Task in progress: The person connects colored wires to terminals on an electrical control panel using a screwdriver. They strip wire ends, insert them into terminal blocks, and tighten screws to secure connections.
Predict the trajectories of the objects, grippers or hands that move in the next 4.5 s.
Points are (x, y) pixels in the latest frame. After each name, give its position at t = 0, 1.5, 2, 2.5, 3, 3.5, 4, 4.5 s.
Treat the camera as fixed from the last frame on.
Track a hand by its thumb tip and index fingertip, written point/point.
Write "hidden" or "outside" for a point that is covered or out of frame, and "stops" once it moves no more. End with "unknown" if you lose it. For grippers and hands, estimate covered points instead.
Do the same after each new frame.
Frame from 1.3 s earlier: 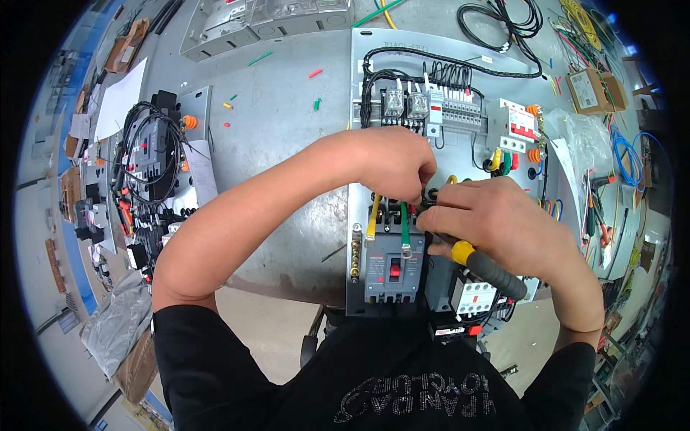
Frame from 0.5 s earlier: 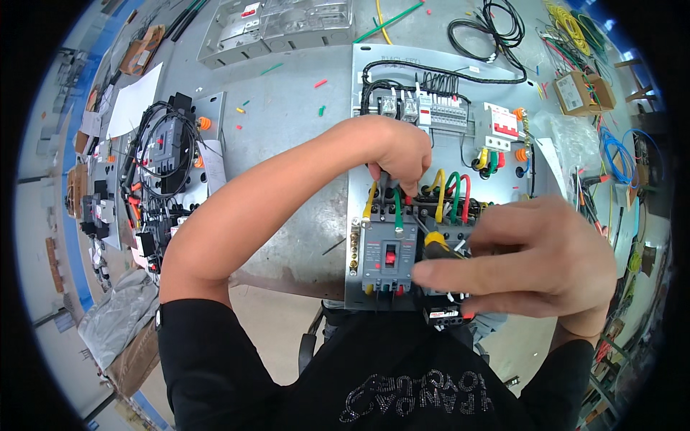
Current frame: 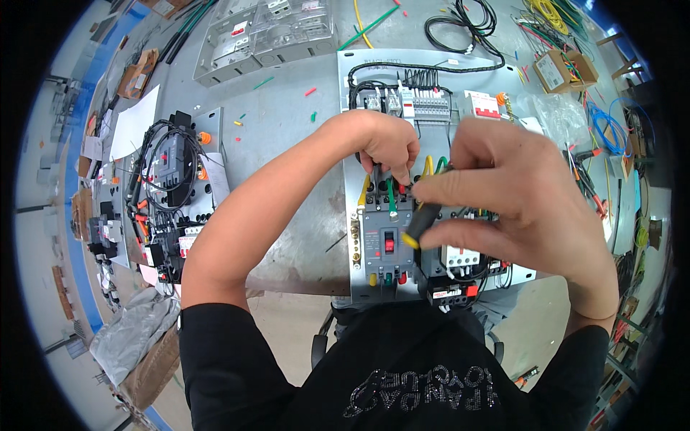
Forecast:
yellow and black T-handle driver: (424, 219) (407, 201) (422, 189) (429, 184) (426, 184) (430, 159) (403, 192) (432, 178)
left hand: (407, 185)/(400, 173) (394, 172)/(400, 164) (392, 175)/(403, 170) (391, 173)/(405, 168) (387, 170)/(409, 161) (400, 181)/(420, 164) (394, 174)/(404, 164) (387, 175)/(397, 159)
right hand: (443, 246)/(433, 195) (415, 203)/(411, 158) (428, 229)/(422, 171) (417, 222)/(410, 195) (408, 196)/(401, 161) (410, 188)/(412, 158) (419, 211)/(390, 164) (425, 182)/(418, 133)

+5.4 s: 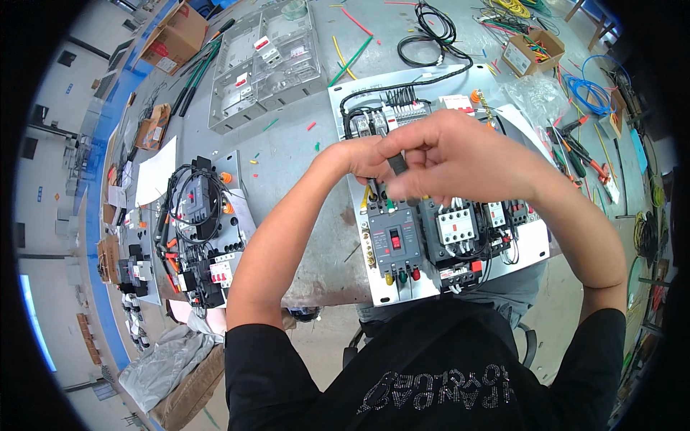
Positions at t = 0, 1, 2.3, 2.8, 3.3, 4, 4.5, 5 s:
left hand: (393, 186)/(403, 176) (401, 181)/(405, 171) (393, 200)/(395, 181) (400, 191)/(401, 184) (410, 186)/(413, 184) (409, 199)/(416, 190) (403, 195)/(410, 192) (395, 191)/(402, 187)
right hand: (398, 200)/(383, 172) (390, 180)/(395, 155) (395, 192)/(394, 159) (377, 173)/(356, 136) (400, 171)/(428, 148) (392, 176)/(441, 170) (414, 165)/(417, 141) (433, 171)/(392, 174)

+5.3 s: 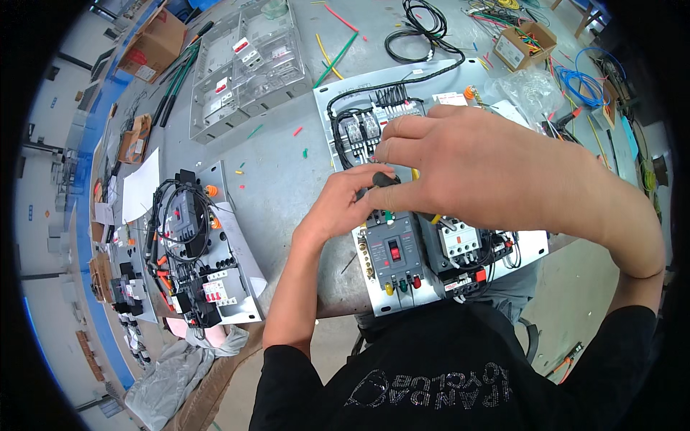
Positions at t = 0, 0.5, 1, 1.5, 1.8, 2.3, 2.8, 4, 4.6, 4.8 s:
yellow and black T-handle driver: (386, 181) (397, 183) (369, 171) (402, 186) (405, 195) (434, 206) (414, 193) (410, 218) (399, 143) (407, 146)
short red wire: hidden (387, 193) (382, 199) (380, 190) (384, 186) (385, 191) hidden hidden (394, 180) (396, 183)
left hand: (380, 193)/(385, 183) (381, 184)/(393, 174) (385, 174)/(393, 169) (397, 175)/(396, 176) (392, 174)/(401, 172) (395, 171)/(397, 172) (415, 210)/(420, 190) (410, 205)/(417, 191) (385, 167)/(382, 170) (395, 172)/(396, 170)
right hand: (439, 196)/(399, 190) (394, 213)/(426, 182) (417, 177)/(374, 174) (407, 210)/(445, 181) (397, 226)/(375, 222) (398, 151)/(394, 145) (393, 160)/(391, 150) (395, 233)/(385, 196) (406, 189)/(418, 181) (404, 189)/(413, 184)

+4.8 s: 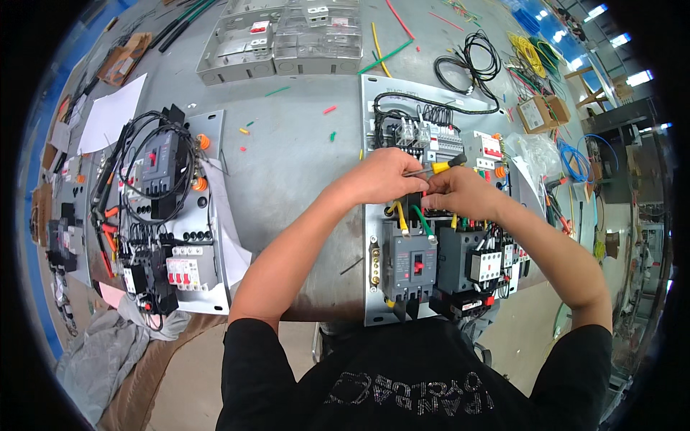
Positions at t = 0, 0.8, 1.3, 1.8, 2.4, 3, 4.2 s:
yellow and black T-handle driver: (440, 167) (444, 172) (431, 151) (406, 170) (417, 152) (381, 142) (411, 139)
left hand: (421, 187)/(419, 185) (423, 197)/(415, 188) (409, 172)/(406, 171) (383, 193)/(385, 182) (401, 172)/(403, 168) (378, 172)/(379, 168) (390, 172)/(401, 176)
right hand: (423, 205)/(428, 202) (424, 207)/(425, 202) (452, 185)/(449, 178) (436, 191)/(433, 182) (436, 181)/(448, 179) (416, 196)/(424, 198) (460, 172)/(454, 113)

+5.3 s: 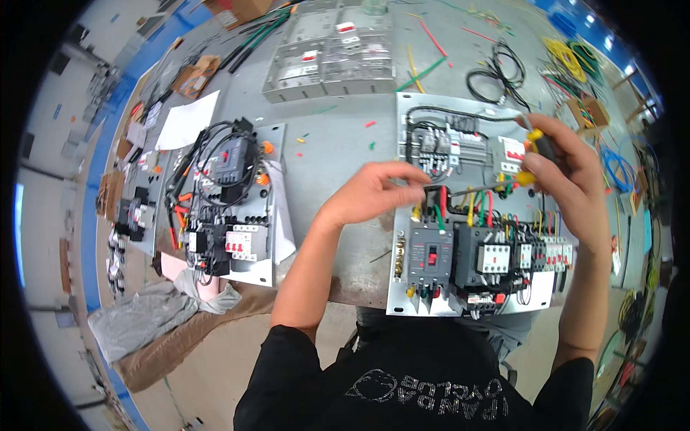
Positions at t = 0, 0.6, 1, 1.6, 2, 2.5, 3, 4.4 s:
yellow and black T-handle driver: (529, 169) (513, 173) (441, 191) hidden hidden hidden (464, 160) (471, 190)
left hand: (414, 194)/(419, 182) (417, 229)/(438, 208) (410, 226)/(429, 211) (437, 225)/(448, 213) (443, 220)/(449, 206) (462, 211)/(453, 201) (462, 192)/(448, 186) (461, 206)/(449, 202)
right hand: (531, 160)/(522, 123) (505, 182)/(496, 141) (448, 201)/(431, 175) (400, 219)/(419, 198) (410, 273)/(414, 230) (478, 176)/(483, 169) (482, 176)/(479, 153) (477, 261)/(480, 221)

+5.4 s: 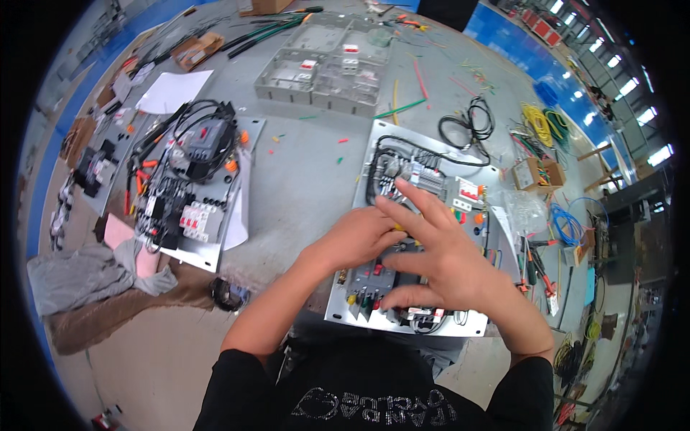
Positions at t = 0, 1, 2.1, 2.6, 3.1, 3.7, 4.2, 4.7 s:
yellow and black T-handle driver: (400, 230) (412, 201) (369, 221) (375, 200) (363, 199) (380, 185) (435, 153) (415, 173)
left hand: (403, 237)/(402, 232) (391, 233)/(390, 230) (373, 248)/(379, 226) (365, 249)/(367, 233) (368, 246)/(360, 233) (371, 231)/(379, 218) (384, 235)/(389, 235) (377, 240)/(385, 241)
right hand: (392, 294)/(404, 252) (416, 231)/(439, 195) (378, 234)/(376, 223) (374, 227)/(379, 217) (379, 229)/(379, 220) (386, 219)/(392, 212) (415, 198)/(424, 201) (401, 220)/(407, 219)

